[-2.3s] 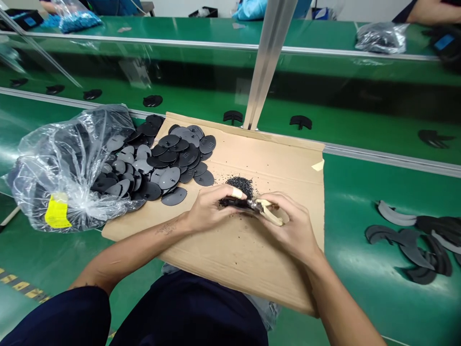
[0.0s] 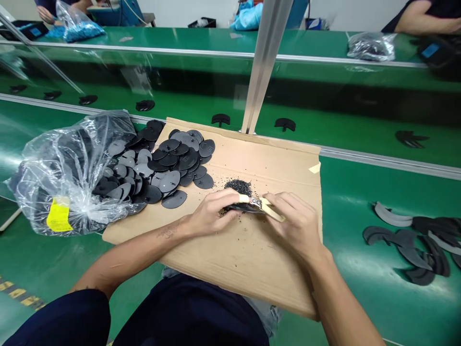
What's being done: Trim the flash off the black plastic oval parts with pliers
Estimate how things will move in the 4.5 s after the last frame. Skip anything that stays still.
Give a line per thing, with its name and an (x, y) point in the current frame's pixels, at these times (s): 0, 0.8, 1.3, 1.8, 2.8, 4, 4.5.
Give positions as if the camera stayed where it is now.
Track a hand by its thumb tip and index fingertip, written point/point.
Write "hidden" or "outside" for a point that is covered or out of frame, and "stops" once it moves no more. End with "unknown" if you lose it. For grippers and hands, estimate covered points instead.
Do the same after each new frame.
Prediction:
yellow-handled cutting pliers: (268, 207) (285, 196) stops
black plastic oval part: (243, 207) (262, 217) (221, 118) (209, 116) (170, 110) stops
black plastic oval part: hidden hidden hidden hidden (211, 145) (249, 207) (248, 207)
black plastic crescent piece: (220, 119) (220, 119) (220, 119) (220, 118) (262, 192) (261, 211) (260, 210)
left hand: (241, 208)/(251, 200) (252, 206)/(254, 206) (213, 118)/(216, 119) (215, 117)/(213, 117) (213, 148)/(213, 142) (249, 203)/(249, 191) (247, 202)/(252, 188)
right hand: (265, 204)/(261, 199) (262, 209)/(256, 211) (266, 203)/(262, 205) (266, 204)/(263, 206) (270, 200)/(261, 187) (251, 208)/(254, 211) (250, 209)/(254, 211)

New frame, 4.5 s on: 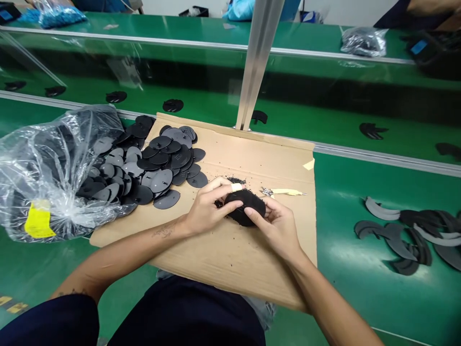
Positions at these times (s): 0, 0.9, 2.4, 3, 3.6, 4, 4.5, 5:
yellow-handled cutting pliers: (279, 192) (279, 192) (279, 192) (279, 192) (274, 196) (268, 199) (265, 206) (263, 203)
black plastic oval part: (243, 206) (241, 206) (239, 215) (239, 217) (232, 198) stops
left hand: (241, 201)/(246, 187) (245, 205)/(246, 198) (242, 218)/(249, 209) (242, 219)/(248, 212) (238, 199)/(243, 187) (240, 199)/(244, 191) (241, 205)/(243, 199) (240, 205)/(244, 195)
right hand: (244, 208)/(248, 210) (247, 209)/(245, 207) (249, 215)/(237, 208) (250, 216)/(236, 210) (265, 202)/(272, 184) (262, 202)/(257, 191) (256, 210)/(252, 199) (256, 207)/(254, 196)

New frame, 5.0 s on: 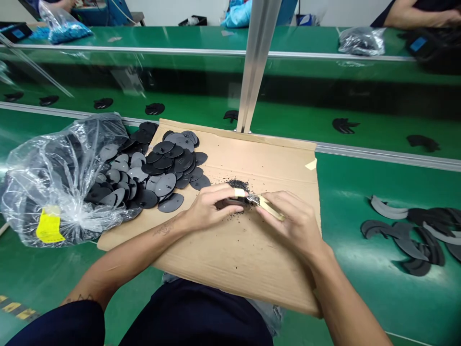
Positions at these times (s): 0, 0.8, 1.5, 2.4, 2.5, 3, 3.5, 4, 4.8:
yellow-handled cutting pliers: (267, 205) (259, 216) (266, 206) (264, 204) (268, 198) (276, 194) (283, 195) stops
black plastic oval part: (233, 203) (242, 207) (236, 202) (242, 205) (240, 200) (232, 112) (212, 104) (191, 109) (191, 109)
black plastic crescent piece: (230, 115) (230, 115) (230, 115) (230, 115) (230, 115) (230, 115) (230, 115) (250, 101) (274, 212)
left hand: (243, 207)/(247, 196) (235, 201)/(246, 200) (237, 199)/(246, 196) (231, 197)/(245, 195) (230, 194)/(242, 191) (193, 115)/(213, 129) (203, 113)/(199, 108) (220, 116)/(215, 112) (233, 181)/(228, 184)
right hand: (259, 209)/(257, 198) (254, 213)/(252, 208) (261, 204)/(256, 194) (262, 200)/(258, 191) (261, 198)/(262, 187) (271, 193)/(269, 187) (271, 195)/(270, 191) (266, 195)/(270, 192) (264, 204)/(251, 191)

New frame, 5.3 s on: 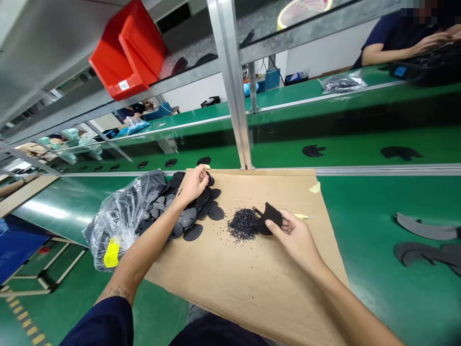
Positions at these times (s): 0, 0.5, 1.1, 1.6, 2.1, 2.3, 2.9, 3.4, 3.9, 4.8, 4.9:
yellow-handled cutting pliers: (300, 217) (300, 217) (300, 217) (300, 217) (300, 217) (300, 217) (300, 217) (300, 217) (300, 217) (300, 217) (278, 221)
black plastic oval part: (207, 180) (249, 225) (253, 230) (246, 233) (246, 239) (246, 238) (248, 236) (239, 228) (241, 239) (241, 226) (240, 226)
black plastic crescent piece: (269, 219) (261, 230) (260, 227) (253, 231) hidden hidden hidden hidden hidden hidden hidden
left hand: (207, 177)/(211, 174) (241, 222)/(245, 222) (238, 221)/(245, 215) (250, 232)/(250, 231) (247, 240)/(251, 228) (247, 238)/(253, 228) (249, 238)/(253, 224) (246, 231)/(247, 226) (245, 233)/(248, 235) (246, 229)/(251, 223) (245, 227)/(250, 221)
right hand: (264, 218)/(262, 209) (255, 224)/(253, 221) (253, 225)/(256, 227) (250, 233)/(253, 239) (254, 239)/(242, 233) (255, 240)/(242, 235) (253, 236)/(245, 233) (257, 233)/(253, 220) (254, 237)/(250, 237) (267, 234)/(271, 210) (275, 232)/(279, 211)

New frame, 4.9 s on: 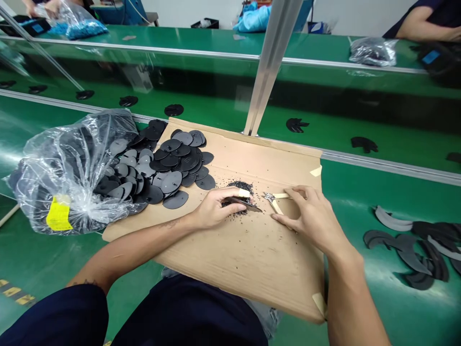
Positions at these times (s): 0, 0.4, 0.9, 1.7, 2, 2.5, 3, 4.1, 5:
yellow-handled cutting pliers: (278, 200) (281, 202) (272, 210) (268, 207) (269, 207) (276, 210) (271, 212) (267, 210) (288, 195)
black plastic oval part: (241, 203) (236, 199) (236, 203) (242, 203) (239, 204) (241, 203) (243, 207) (246, 210) (246, 212)
left hand: (247, 205)/(252, 199) (244, 202)/(250, 195) (245, 206)/(251, 200) (239, 201)/(252, 197) (239, 202)/(249, 199) (235, 199)/(248, 197) (240, 206)/(249, 202) (240, 208)/(251, 205) (249, 219)/(252, 203)
right hand: (271, 210)/(280, 189) (276, 203)/(273, 194) (262, 215)/(261, 199) (260, 209)/(262, 196) (262, 209)/(261, 199) (271, 208)/(266, 200) (264, 207)/(262, 202) (267, 205)/(261, 198) (259, 210)/(250, 207)

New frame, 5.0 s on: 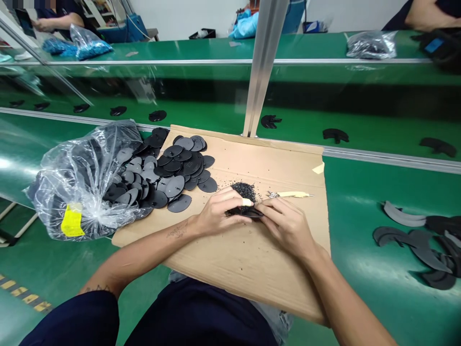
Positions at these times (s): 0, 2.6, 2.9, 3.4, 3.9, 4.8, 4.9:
black plastic oval part: (246, 211) hidden hidden (208, 117) stops
black plastic oval part: hidden hidden hidden (197, 159) (219, 169) (232, 192) (233, 189)
black plastic crescent piece: hidden hidden (228, 124) (261, 205) stops
right hand: (260, 210)/(251, 208) (270, 206)/(263, 206) (265, 207)/(264, 186) (260, 205)/(254, 200) (260, 204)/(258, 200) stops

